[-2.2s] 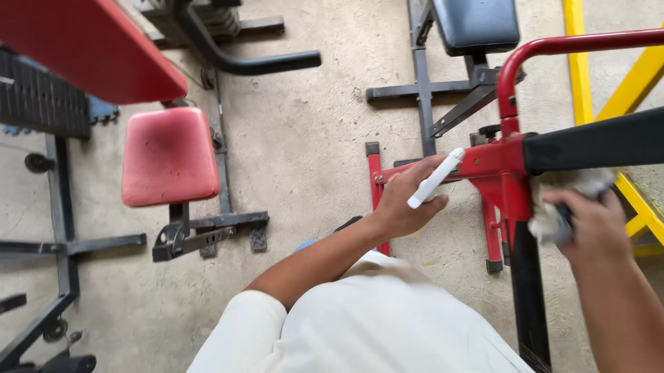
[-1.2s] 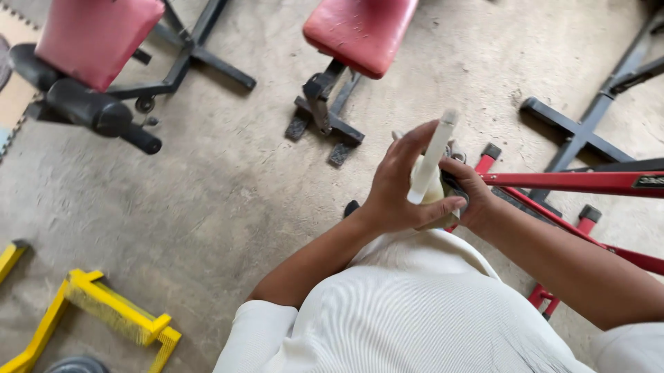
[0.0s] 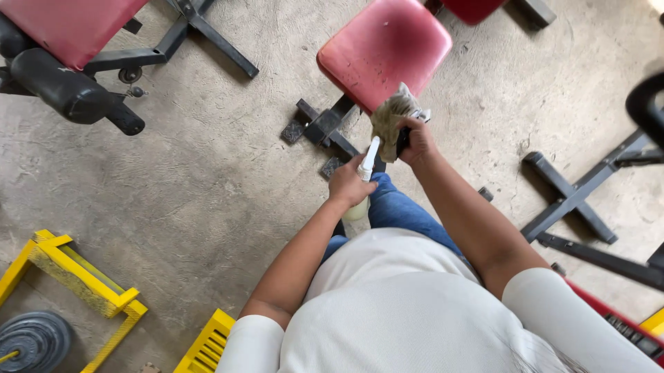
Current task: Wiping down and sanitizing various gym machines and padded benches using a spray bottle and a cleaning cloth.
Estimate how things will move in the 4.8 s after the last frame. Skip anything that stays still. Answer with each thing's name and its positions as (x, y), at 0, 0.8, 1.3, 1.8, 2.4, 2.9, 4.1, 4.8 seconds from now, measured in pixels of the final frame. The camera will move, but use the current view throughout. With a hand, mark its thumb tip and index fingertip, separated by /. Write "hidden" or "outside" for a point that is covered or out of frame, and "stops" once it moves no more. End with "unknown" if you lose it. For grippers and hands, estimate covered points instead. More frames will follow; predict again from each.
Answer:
white spray bottle: (360, 192) (369, 123) (360, 108) (367, 128) (358, 84) (337, 81) (352, 49) (356, 53)
beige and black cleaning cloth: (397, 121) (408, 77) (400, 52) (421, 40) (411, 47) (335, 46) outside (412, 39)
left hand: (376, 184)/(366, 155) (375, 121)/(363, 105) (368, 103)/(352, 94) (375, 132)/(371, 118) (373, 76)/(353, 63) (356, 75)/(329, 59) (371, 44)/(341, 30) (370, 53)/(362, 40)
right hand: (398, 124)/(388, 111) (404, 91)/(401, 84) (397, 62)/(395, 53) (415, 51)/(418, 41) (390, 73)/(392, 48) (337, 73)/(316, 43) (397, 15)/outside (397, 60)/(408, 29)

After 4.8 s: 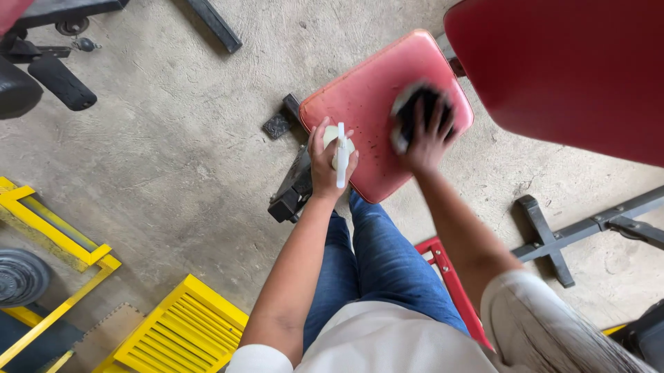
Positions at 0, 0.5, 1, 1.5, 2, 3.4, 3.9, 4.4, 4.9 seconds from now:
white spray bottle: (339, 150) (358, 147) (361, 148) (317, 163) (291, 164) (328, 163) (300, 229) (214, 344) outside
beige and black cleaning cloth: (421, 114) (379, 191) (429, 124) (427, 61) (324, 125) (417, 40) (348, 169) (227, 290) outside
left hand: (357, 153)/(350, 134) (373, 149)/(374, 139) (374, 151)/(374, 141) (334, 163)/(328, 158) (306, 159)/(299, 156) (352, 157)/(305, 128) (321, 221)/(291, 200) (226, 349)/(203, 320) outside
right hand: (397, 131)/(420, 100) (367, 210)/(374, 182) (399, 147)/(421, 113) (397, 79)/(409, 37) (318, 154)/(300, 134) (404, 69)/(409, 23) (340, 205)/(330, 175) (233, 289)/(218, 259) outside

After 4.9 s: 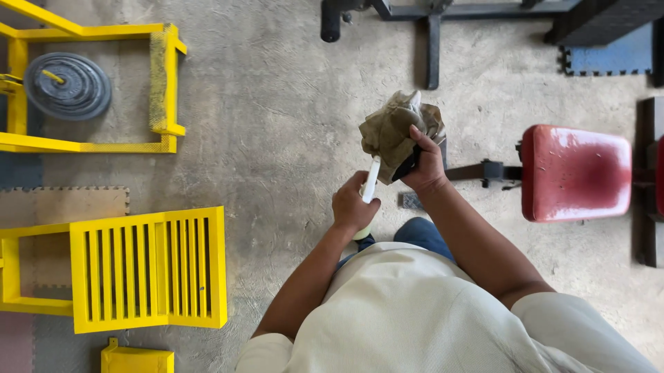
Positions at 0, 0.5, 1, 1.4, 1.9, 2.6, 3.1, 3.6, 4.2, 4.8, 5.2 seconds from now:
white spray bottle: (366, 197) (321, 157) (285, 38) outside outside outside outside outside outside outside outside
beige and black cleaning cloth: (399, 135) (324, 99) outside outside outside outside outside outside (362, 8) outside outside
left hand: (377, 200)/(371, 178) (328, 161)/(319, 136) (296, 42)/(285, 17) outside outside outside outside outside outside outside outside
right hand: (412, 127)/(392, 118) (330, 86)/(316, 86) outside outside outside outside outside outside outside/(360, 15) outside outside

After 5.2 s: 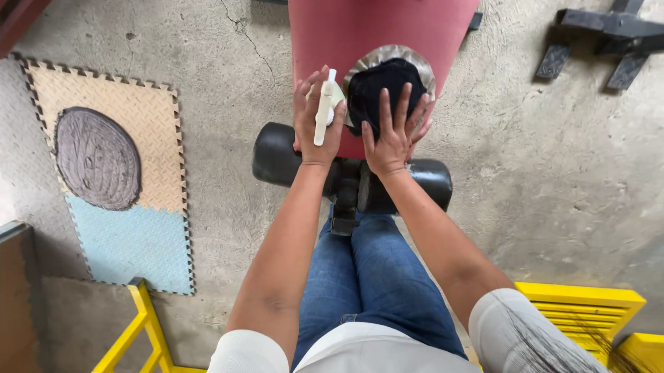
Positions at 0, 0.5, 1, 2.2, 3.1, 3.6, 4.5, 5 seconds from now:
white spray bottle: (327, 106) (324, 93) (324, 88) (266, 115) (265, 151) (281, 165) (270, 164) (252, 144)
beige and black cleaning cloth: (388, 91) outside (410, 78) outside (379, 53) (395, 69) (397, 73) (312, 73)
left hand: (342, 103)/(326, 70) (338, 85)/(329, 52) (337, 82)/(333, 50) (282, 104)/(269, 92) (281, 149)/(286, 132) (297, 163)/(304, 149) (280, 162)/(283, 140) (265, 140)/(257, 114)
right hand: (363, 123)/(384, 91) outside (394, 96)/(417, 62) outside (358, 73)/(375, 41) (375, 86)/(393, 55) (367, 88)/(386, 57) (289, 108)/(285, 71)

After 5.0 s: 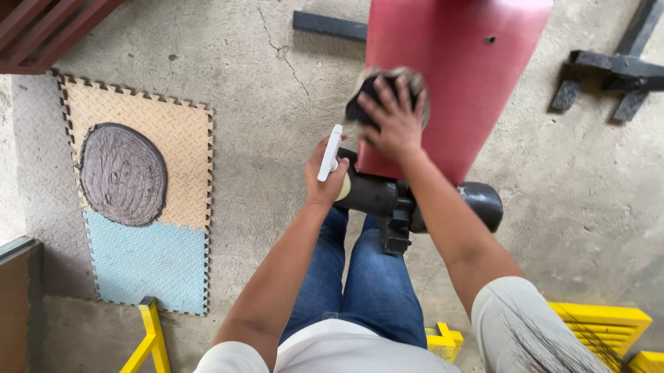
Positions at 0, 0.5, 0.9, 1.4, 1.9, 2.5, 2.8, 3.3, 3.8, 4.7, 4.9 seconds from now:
white spray bottle: (333, 164) (341, 150) (384, 146) (395, 156) (450, 125) (370, 194) (331, 239) (331, 243) (313, 236) (302, 238) (305, 238)
beige and black cleaning cloth: (387, 99) (390, 140) (422, 78) outside (508, 21) (435, 153) (406, 186) (403, 219) (402, 226) (336, 194) (368, 202)
left hand: (345, 160)/(340, 136) (355, 136)/(341, 115) (407, 134)/(388, 110) (407, 147)/(395, 121) (481, 131)/(451, 84) (386, 188)/(363, 162) (338, 247)/(327, 221) (345, 246)/(346, 232) (323, 235)/(321, 219) (310, 242)/(304, 220) (312, 243)/(306, 220)
right hand: (360, 131)/(362, 97) (370, 171)/(363, 146) (387, 100)/(417, 58) (375, 14)/outside (481, 45)/(503, 7) (422, 174)/(427, 149) (412, 189)/(404, 174) (412, 226)/(407, 210) (406, 233)/(401, 220) (338, 220)/(321, 209) (379, 223)/(358, 213)

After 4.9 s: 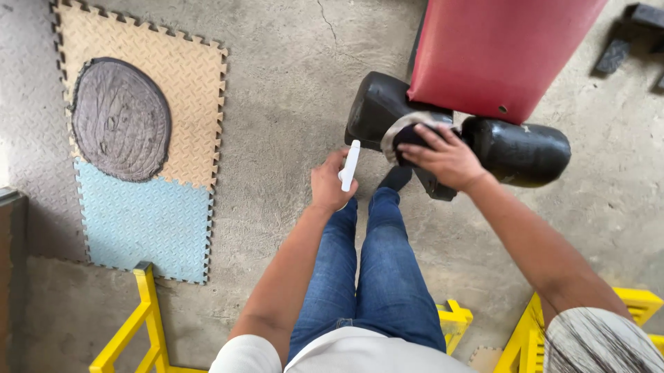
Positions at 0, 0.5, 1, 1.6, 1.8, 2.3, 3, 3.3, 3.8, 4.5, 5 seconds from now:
white spray bottle: (347, 173) (354, 173) (346, 175) (344, 169) (334, 170) (313, 180) (366, 200) (388, 198) (381, 184) (359, 183) (411, 200)
beige and black cleaning cloth: (417, 140) (376, 95) (368, 66) (422, 127) (373, 113) (369, 85) (389, 137) (421, 142) (370, 99) (383, 102) (431, 222)
left hand: (353, 180)/(350, 152) (359, 179)/(361, 150) (353, 182)/(358, 153) (352, 175)/(352, 143) (342, 176)/(338, 146) (321, 182)/(311, 156) (375, 202)/(367, 174) (398, 200)/(391, 172) (391, 185)/(384, 158) (367, 188)/(369, 157) (414, 208)/(428, 179)
right hand: (428, 164)/(404, 152) (356, 110)/(366, 73) (364, 69)/(373, 73) (403, 151)/(404, 126) (350, 145)/(338, 124) (368, 123)/(372, 98) (410, 169)/(402, 156) (431, 170)/(402, 159) (357, 123)/(351, 89) (368, 120)/(375, 95) (432, 234)/(441, 214)

